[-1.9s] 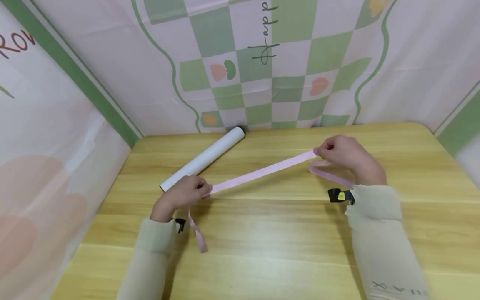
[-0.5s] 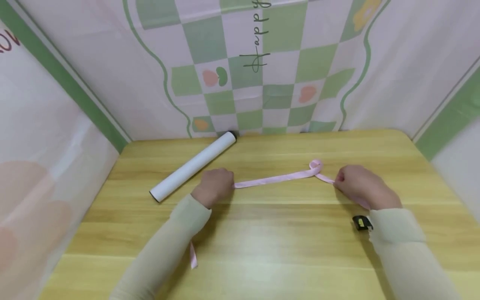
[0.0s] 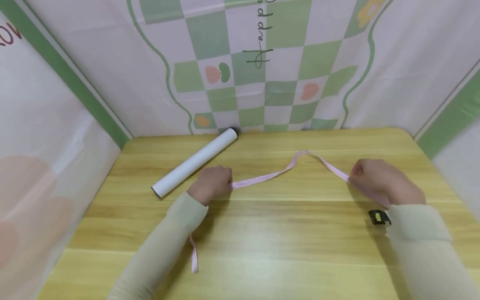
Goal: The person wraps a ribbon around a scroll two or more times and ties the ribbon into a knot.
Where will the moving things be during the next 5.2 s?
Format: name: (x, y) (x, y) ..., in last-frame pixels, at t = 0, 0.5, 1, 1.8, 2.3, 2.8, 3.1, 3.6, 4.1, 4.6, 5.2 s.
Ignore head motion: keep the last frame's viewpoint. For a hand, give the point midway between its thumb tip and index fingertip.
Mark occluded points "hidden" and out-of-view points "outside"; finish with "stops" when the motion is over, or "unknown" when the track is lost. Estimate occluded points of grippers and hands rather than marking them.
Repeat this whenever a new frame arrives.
pink satin ribbon: (281, 172) (277, 174) (276, 181) (273, 178) (270, 181) stops
left hand: (239, 185) (238, 187) (235, 178) (222, 176) (236, 181) (236, 183) (232, 181) (216, 184) (208, 181) (216, 182) (193, 174)
right hand: (360, 177) (329, 159) (322, 171) (333, 168) (313, 171) (319, 179) (326, 181) (337, 183) stops

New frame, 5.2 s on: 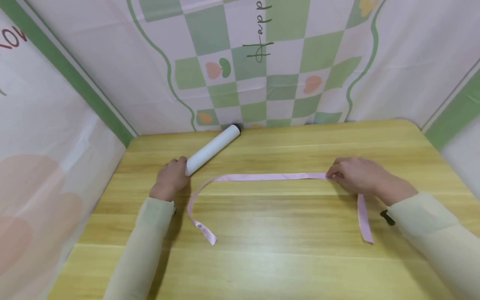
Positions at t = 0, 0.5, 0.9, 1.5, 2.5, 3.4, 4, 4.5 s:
pink satin ribbon: (272, 177) (273, 176) (272, 176) (246, 177) (286, 176) stops
rolled white scroll: (199, 158) (200, 157) (221, 159) (259, 170) (275, 183) (279, 180) (275, 182) (275, 182)
left hand: (196, 170) (194, 169) (207, 165) (240, 162) (270, 153) (285, 152) (283, 156) (252, 168)
right hand: (340, 178) (339, 179) (342, 171) (347, 171) (345, 177) (346, 180) (346, 181) (352, 177)

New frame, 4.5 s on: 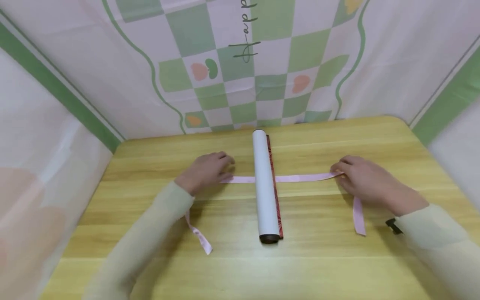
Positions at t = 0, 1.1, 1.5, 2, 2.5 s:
pink satin ribbon: (280, 179) (279, 178) (278, 179) (277, 178) (264, 155)
left hand: (243, 170) (200, 179) (213, 174) (236, 164) (294, 118)
right hand: (343, 176) (346, 170) (336, 172) (320, 163) (309, 175)

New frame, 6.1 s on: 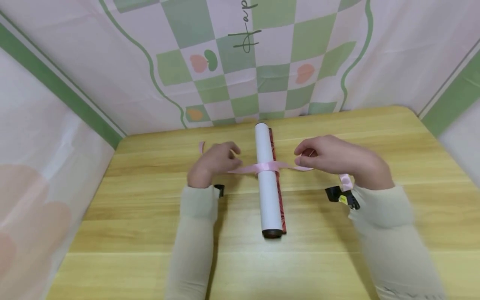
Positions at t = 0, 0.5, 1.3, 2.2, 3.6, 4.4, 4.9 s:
pink satin ribbon: (267, 167) (267, 166) (269, 164) (269, 163) (266, 167) (261, 164) (262, 157)
left hand: (250, 158) (262, 164) (267, 165) (269, 165) (266, 168) (250, 149) (251, 124)
right hand: (305, 160) (319, 167) (327, 159) (297, 161) (283, 178) (293, 164) (285, 152)

